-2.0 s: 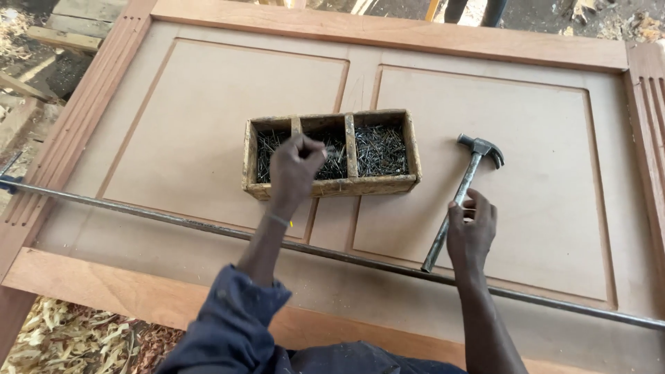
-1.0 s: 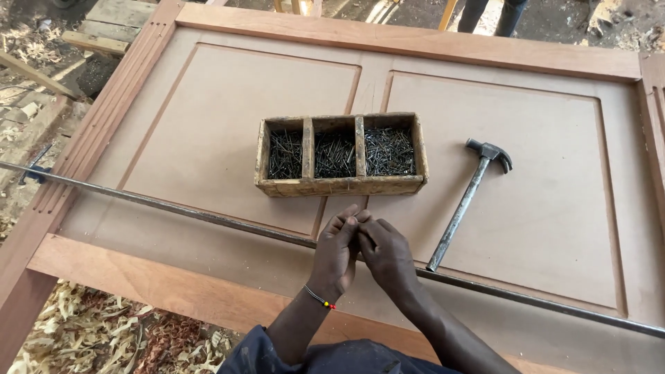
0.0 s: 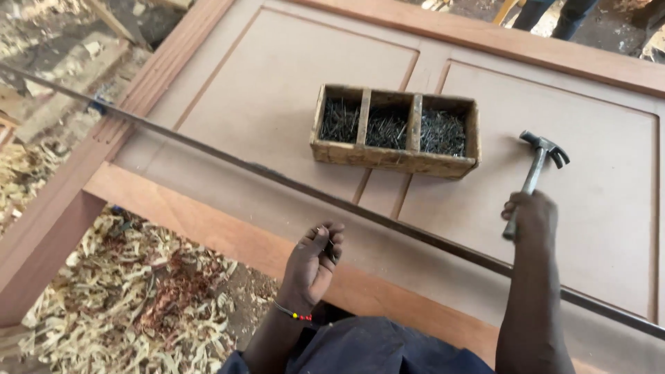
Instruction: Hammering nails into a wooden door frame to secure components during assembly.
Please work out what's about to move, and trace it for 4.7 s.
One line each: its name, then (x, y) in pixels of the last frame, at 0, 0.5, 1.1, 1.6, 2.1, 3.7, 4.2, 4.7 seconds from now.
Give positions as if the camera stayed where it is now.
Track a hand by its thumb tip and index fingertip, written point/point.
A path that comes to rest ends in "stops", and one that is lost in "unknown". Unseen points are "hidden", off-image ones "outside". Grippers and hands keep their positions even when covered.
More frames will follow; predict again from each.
metal claw hammer: (534, 175) (340, 160) (103, 135) (62, 127) (76, 154) (71, 173) (74, 176) (89, 175)
small handful of steel nails: (330, 245) (293, 240) (138, 203) (101, 188) (69, 175) (8, 215) outside (13, 224)
left hand: (325, 234)/(331, 228) (290, 216)/(300, 223) (138, 199)/(135, 207) (119, 185)/(120, 182) (71, 175)/(73, 176) outside/(10, 199) outside outside/(7, 210)
right hand: (512, 202)/(510, 202) (331, 223)/(337, 222) (138, 197)/(144, 200) (104, 169)/(114, 167) (112, 180)/(143, 194) (124, 190)/(146, 194) (128, 193)/(151, 201) (133, 192)/(165, 200)

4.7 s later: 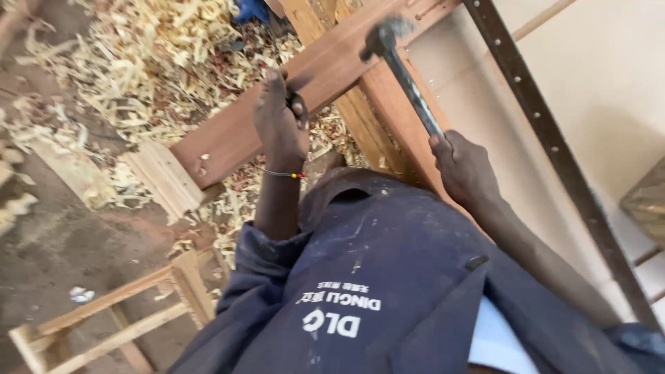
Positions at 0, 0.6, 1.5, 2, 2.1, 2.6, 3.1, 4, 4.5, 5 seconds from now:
metal claw hammer: (410, 91) (436, 77) (495, 102) (467, 101) (462, 98) (531, 83) (499, 85) (446, 81) (417, 90) (426, 83)
small handful of steel nails: (291, 101) (313, 100) (386, 28) (390, 45) (389, 45) (391, 46) (388, 48) (385, 50) (318, 75) (309, 80)
left hand: (274, 79)/(289, 75) (312, 73)/(315, 61) (389, 35)/(386, 35) (391, 50)/(395, 50) (392, 50)/(395, 50) (392, 51)/(393, 52) (389, 51)/(388, 55) (384, 55)/(380, 60) (313, 45)/(318, 41) (302, 59)/(308, 60)
right hand: (436, 139)/(449, 160) (458, 135)/(464, 159) (498, 154)/(486, 173) (478, 148)/(464, 165) (475, 145)/(462, 161) (515, 128)/(493, 136) (501, 120)/(480, 138) (463, 125)/(463, 148) (449, 135)/(454, 155) (450, 129)/(451, 153)

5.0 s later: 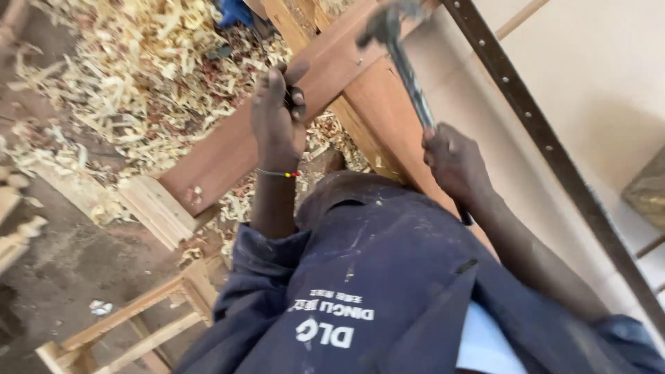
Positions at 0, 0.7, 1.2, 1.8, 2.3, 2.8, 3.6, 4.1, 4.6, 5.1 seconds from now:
metal claw hammer: (412, 88) (592, 93) (513, 79) (504, 101) (485, 100) (533, 86) (473, 80) (456, 93) (449, 80) (450, 71)
small handful of steel nails: (290, 99) (302, 102) (314, 76) (404, 22) (412, 29) (411, 33) (327, 76) (329, 79) (332, 82) (336, 85)
left hand: (280, 79)/(287, 78) (294, 75)/(299, 65) (307, 67)/(309, 65) (405, 29)/(395, 37) (411, 32)/(409, 40) (412, 37)/(409, 39) (325, 53)/(321, 30) (323, 70)/(286, 30) (340, 81)/(309, 40) (351, 91)/(345, 60)
right hand: (440, 134)/(443, 157) (561, 102)/(547, 112) (485, 113)/(478, 128) (500, 141)/(485, 167) (487, 142)/(475, 167) (518, 122)/(502, 139) (486, 134)/(484, 143) (477, 122)/(474, 143) (472, 113)/(471, 138) (472, 111)/(467, 140)

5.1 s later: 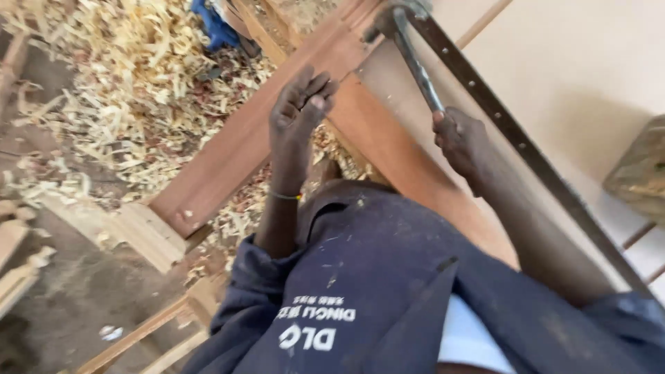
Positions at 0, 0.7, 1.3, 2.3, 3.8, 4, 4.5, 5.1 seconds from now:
metal claw hammer: (420, 78) (552, 43) (513, 57) (475, 86) (661, 55) (449, 76) (431, 67) (444, 60)
small handful of steel nails: (306, 102) (296, 98) (317, 66) (399, 21) hidden hidden hidden hidden
left hand: (321, 107)/(314, 78) (306, 102)/(304, 96) (327, 69)/(319, 57) (395, 26)/(391, 33) (375, 53)/outside (375, 70)/(351, 9) (368, 65)/(351, 13) (364, 69)/(346, 13)
right hand: (444, 114)/(444, 142) (516, 71)/(510, 79) (486, 98)/(480, 109) (484, 122)/(471, 149) (643, 83)/(579, 90) (470, 107)/(464, 129) (453, 106)/(452, 130) (455, 113)/(442, 129)

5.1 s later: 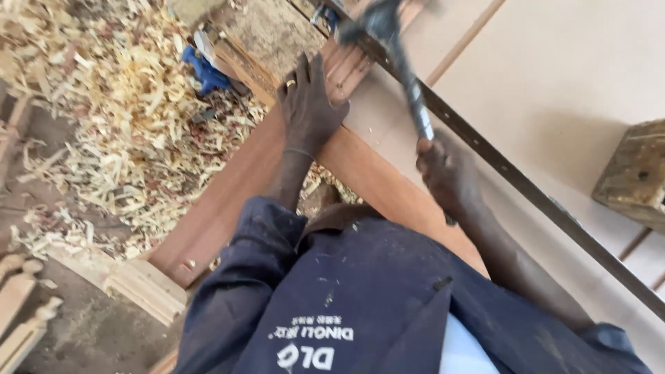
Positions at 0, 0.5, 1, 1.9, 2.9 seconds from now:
metal claw hammer: (412, 91) (363, 111) (331, 106) (286, 47) (417, 105)
left hand: (340, 103)/(316, 55) (334, 109)/(328, 111) (334, 117)/(334, 125) (289, 126)/(266, 112) (311, 158)/(282, 115)
right hand: (429, 140)/(419, 155) (373, 143)/(367, 156) (317, 109)/(311, 122) (262, 38)/(246, 54) (433, 137)/(427, 155)

